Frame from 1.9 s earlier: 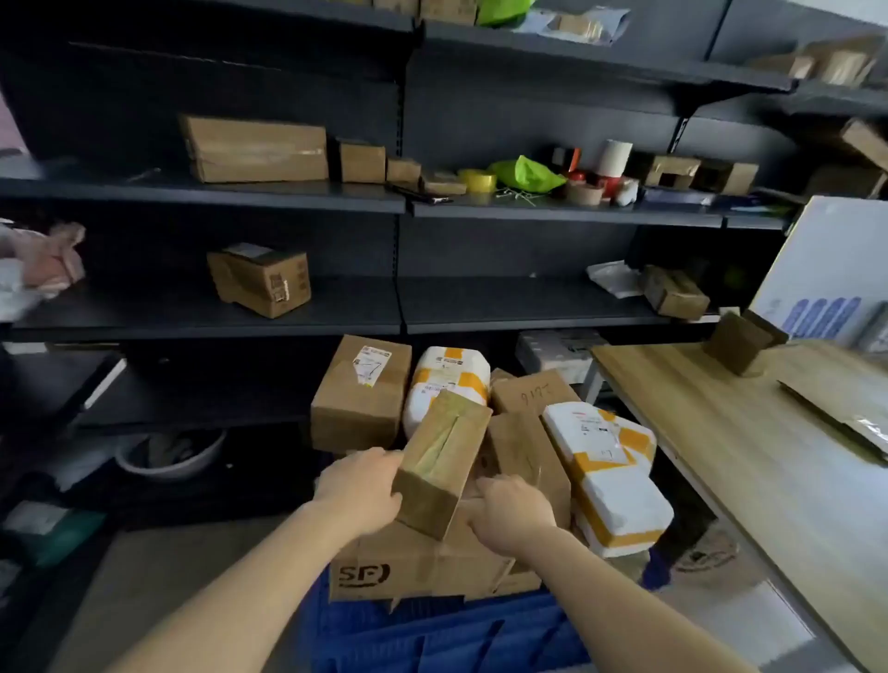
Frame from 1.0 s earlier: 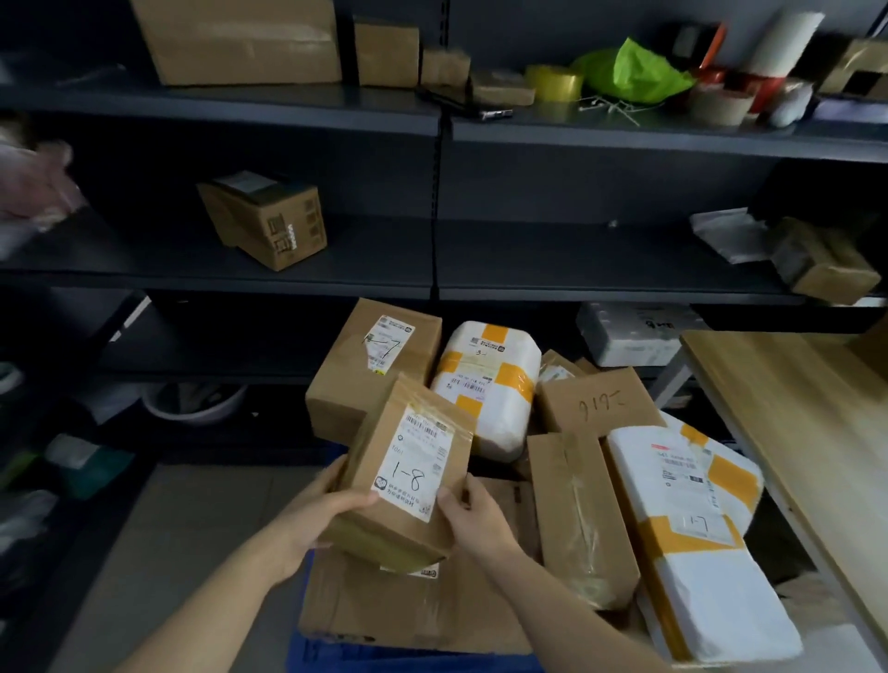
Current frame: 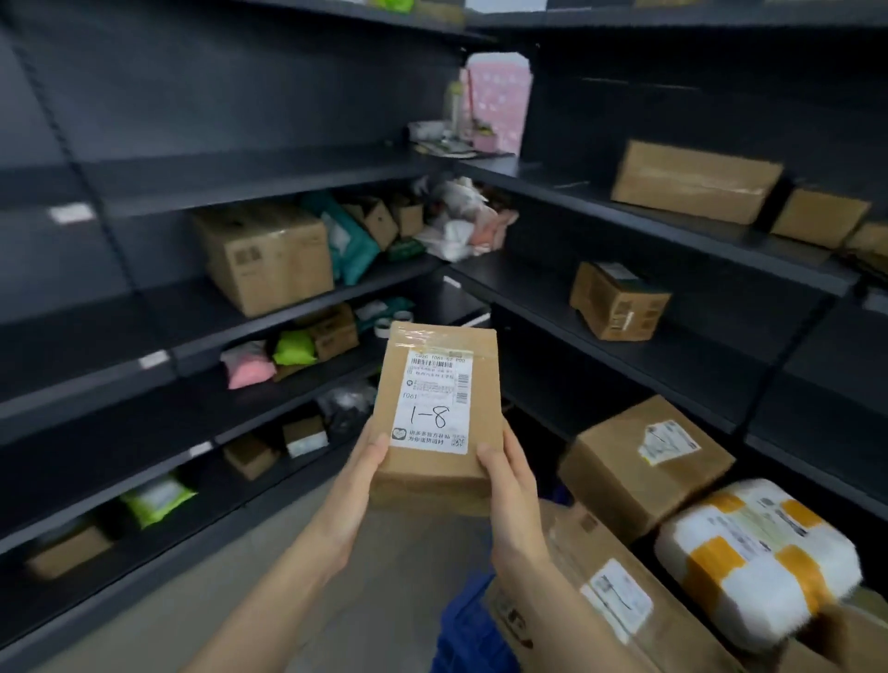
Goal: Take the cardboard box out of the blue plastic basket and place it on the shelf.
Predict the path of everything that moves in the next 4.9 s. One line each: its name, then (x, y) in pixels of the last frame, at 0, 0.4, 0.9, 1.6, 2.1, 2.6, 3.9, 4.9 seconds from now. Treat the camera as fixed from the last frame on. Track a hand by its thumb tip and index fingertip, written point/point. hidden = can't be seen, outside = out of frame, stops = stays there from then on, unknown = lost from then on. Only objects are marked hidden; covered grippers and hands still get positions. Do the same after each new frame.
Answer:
small cardboard box labeled 1-8: (436, 416) (48, 459) outside outside outside outside outside hidden
left hand: (397, 431)/(403, 411) outside/(35, 457) outside outside outside outside outside outside
right hand: (472, 439)/(487, 406) (159, 459)/(172, 409) outside outside outside outside outside outside

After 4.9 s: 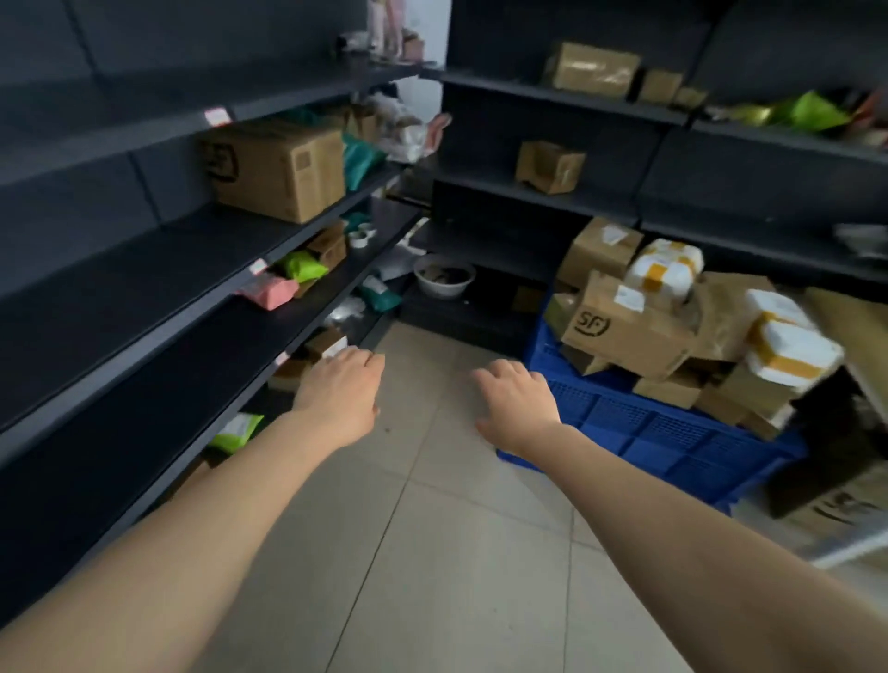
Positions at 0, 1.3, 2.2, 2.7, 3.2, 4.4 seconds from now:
large SF cardboard box: (627, 323) (627, 323) (606, 317) (594, 316) (585, 319) (432, 320)
left hand: (384, 401)/(381, 359) (626, 290)/(622, 276) (583, 294)/(570, 269) (575, 295)/(547, 302) (579, 324)/(568, 319) (422, 362)/(387, 362)
right hand: (476, 415)/(475, 377) (670, 316)/(685, 313) (646, 320)/(663, 328) (628, 321)/(658, 297) (624, 315)/(636, 316) (487, 294)/(472, 281)

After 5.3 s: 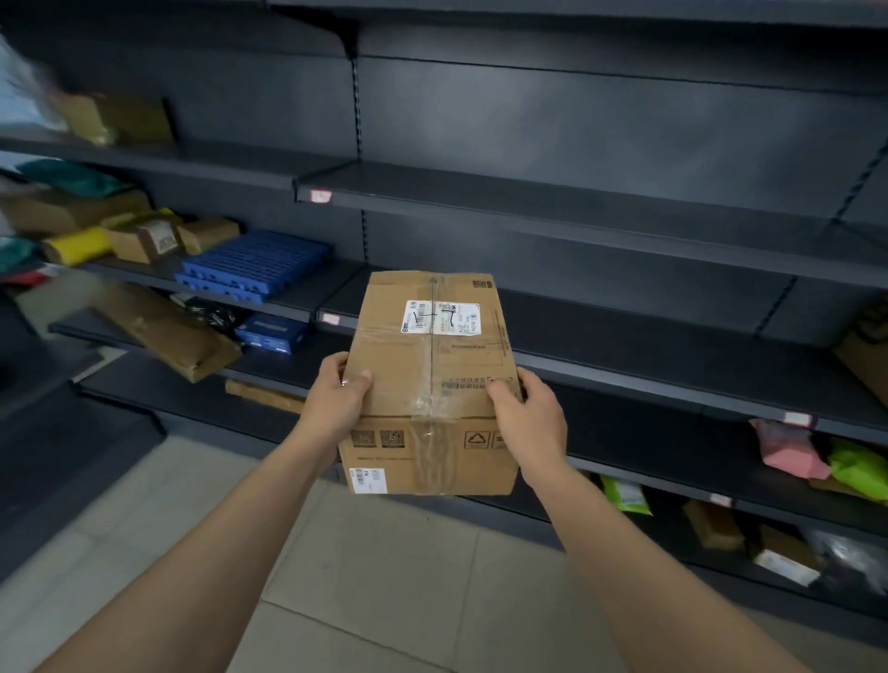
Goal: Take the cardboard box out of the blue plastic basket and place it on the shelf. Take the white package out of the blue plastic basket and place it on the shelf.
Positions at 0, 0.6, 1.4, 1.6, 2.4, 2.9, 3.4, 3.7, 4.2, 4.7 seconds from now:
large SF cardboard box: (431, 377) (391, 298) (387, 274) stops
left hand: (364, 366)/(352, 351) (346, 276)/(338, 270) (353, 255)/(342, 251) (364, 259)/(350, 248) (365, 290)/(363, 264) (436, 334)/(444, 311) (683, 488)/(720, 454) outside unknown
right hand: (494, 379)/(491, 369) (415, 273)/(424, 268) (393, 271)/(413, 258) (393, 277)/(412, 260) (424, 306)/(436, 280) (509, 379)/(535, 349) (807, 636)/(867, 609) outside unknown

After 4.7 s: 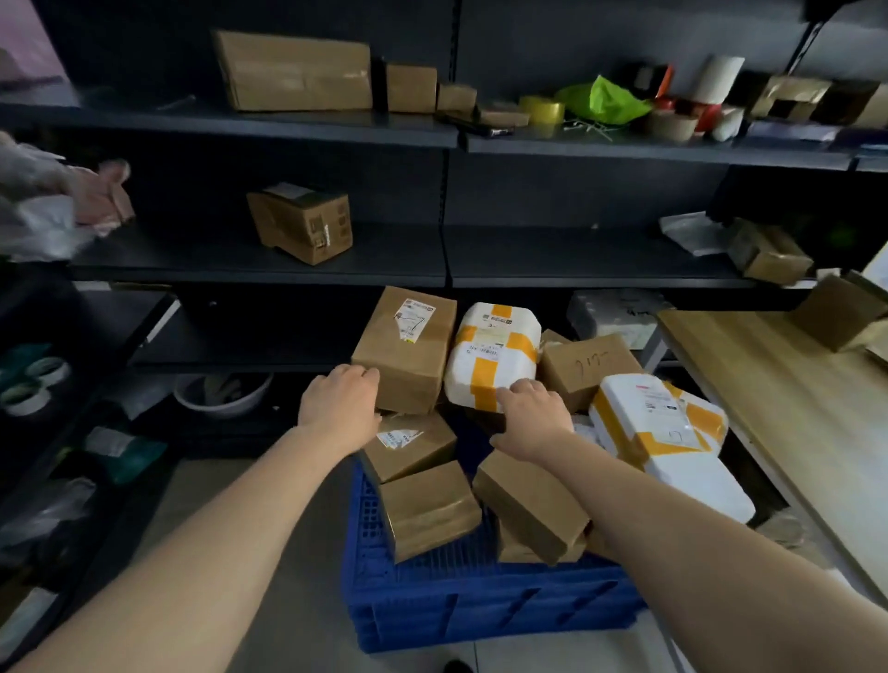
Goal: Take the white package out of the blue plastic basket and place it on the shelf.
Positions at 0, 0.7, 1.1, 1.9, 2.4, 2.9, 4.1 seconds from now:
cardboard box with torn white label: (404, 348) (407, 341) (403, 343) (308, 354) outside hidden hidden
left hand: (381, 407)/(374, 370) (383, 338)/(369, 322) (372, 337)/(366, 335) (270, 383)/(244, 378) outside unknown
right hand: (489, 434)/(496, 393) (430, 357)/(445, 346) (419, 356)/(435, 357) (356, 367)/(364, 339) (94, 472)/(100, 423) unknown

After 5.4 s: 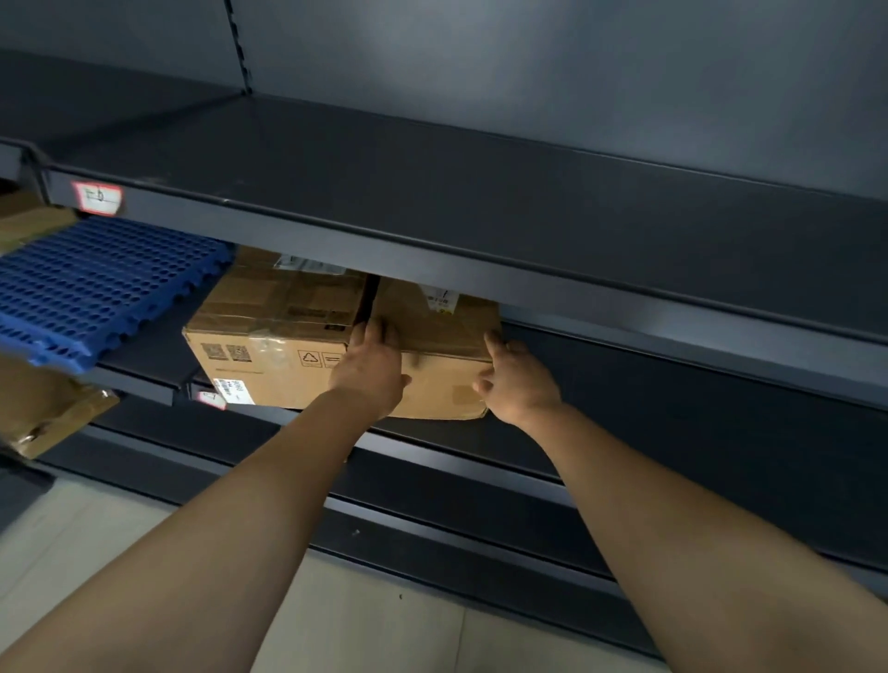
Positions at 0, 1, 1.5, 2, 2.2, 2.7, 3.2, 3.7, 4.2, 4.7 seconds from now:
cardboard box with torn white label: (434, 347) (439, 373) stops
left hand: (411, 372)/(387, 320) outside unknown
right hand: (476, 375)/(487, 327) outside unknown

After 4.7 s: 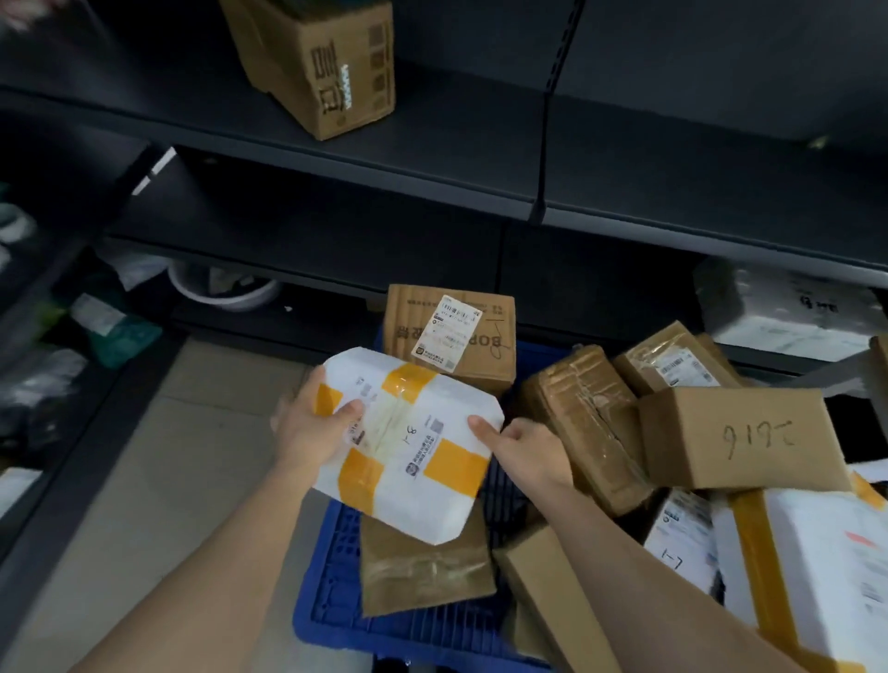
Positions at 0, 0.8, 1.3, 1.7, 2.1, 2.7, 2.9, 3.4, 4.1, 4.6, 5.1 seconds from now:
small white package with orange tape: (402, 443) (357, 535) outside outside hidden hidden hidden hidden hidden hidden hidden
left hand: (367, 396)/(328, 365) (357, 561)/(297, 545) outside outside unknown
right hand: (472, 421)/(502, 447) (417, 506)/(438, 494) outside/(188, 662) outside unknown

